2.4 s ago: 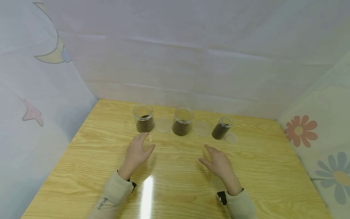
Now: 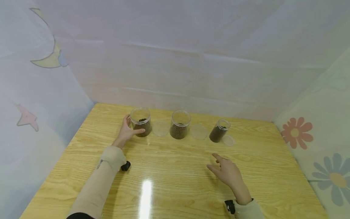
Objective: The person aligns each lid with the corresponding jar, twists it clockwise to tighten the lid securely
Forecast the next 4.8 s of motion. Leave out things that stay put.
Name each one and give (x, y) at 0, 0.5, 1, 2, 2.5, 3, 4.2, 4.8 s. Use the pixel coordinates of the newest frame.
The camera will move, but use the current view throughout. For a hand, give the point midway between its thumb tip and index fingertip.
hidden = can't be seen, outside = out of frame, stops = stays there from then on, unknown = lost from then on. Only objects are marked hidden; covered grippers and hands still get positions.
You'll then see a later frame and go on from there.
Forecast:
right hand: (213, 160) (215, 161) (214, 161) (185, 153) (170, 146) (164, 140) (159, 129) (158, 128)

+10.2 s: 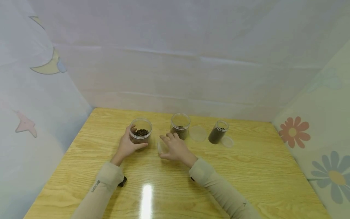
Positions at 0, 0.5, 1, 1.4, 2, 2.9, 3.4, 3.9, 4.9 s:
wide clear jar of coffee beans: (141, 133) (142, 135) (144, 137) (145, 139) (148, 142) (154, 146) (158, 148) (163, 151) (171, 153)
large translucent plastic lid: (164, 146) (167, 147) (170, 148) (173, 149) (177, 151) (184, 152) (189, 154) (194, 156) (204, 158)
left hand: (144, 134) (145, 136) (147, 140) (149, 141) (152, 145) (157, 149) (161, 151) (166, 153) (175, 155)
right hand: (163, 146) (167, 146) (169, 147) (173, 148) (177, 149) (184, 151) (189, 153) (194, 155) (205, 157)

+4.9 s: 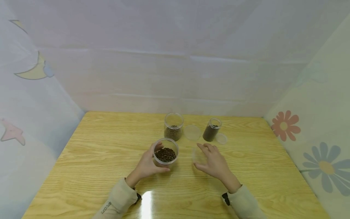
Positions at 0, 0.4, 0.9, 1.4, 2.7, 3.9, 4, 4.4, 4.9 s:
wide clear jar of coffee beans: (165, 153) (169, 155) (171, 156) (174, 157) stops
large translucent plastic lid: (199, 156) (201, 157) (203, 157) (203, 157) (200, 157) (192, 156) (190, 156) (187, 155) (185, 156)
left hand: (169, 155) (173, 156) (175, 158) (177, 160) stops
right hand: (200, 155) (202, 156) (203, 156) (204, 155) (200, 156) (190, 154) (189, 154) (185, 155) (183, 156)

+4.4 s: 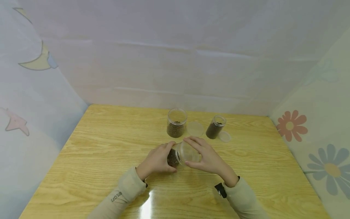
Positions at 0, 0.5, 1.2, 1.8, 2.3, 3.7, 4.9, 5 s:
right hand: (187, 151) (185, 152) (185, 153) (184, 153) (184, 153) (186, 149) (189, 146) (188, 144)

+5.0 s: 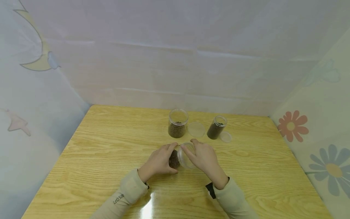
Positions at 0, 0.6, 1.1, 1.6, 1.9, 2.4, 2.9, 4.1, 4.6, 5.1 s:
right hand: (190, 144) (185, 159) (187, 160) (188, 160) (187, 159) (186, 156) (186, 154) (186, 150) (187, 161) (186, 163)

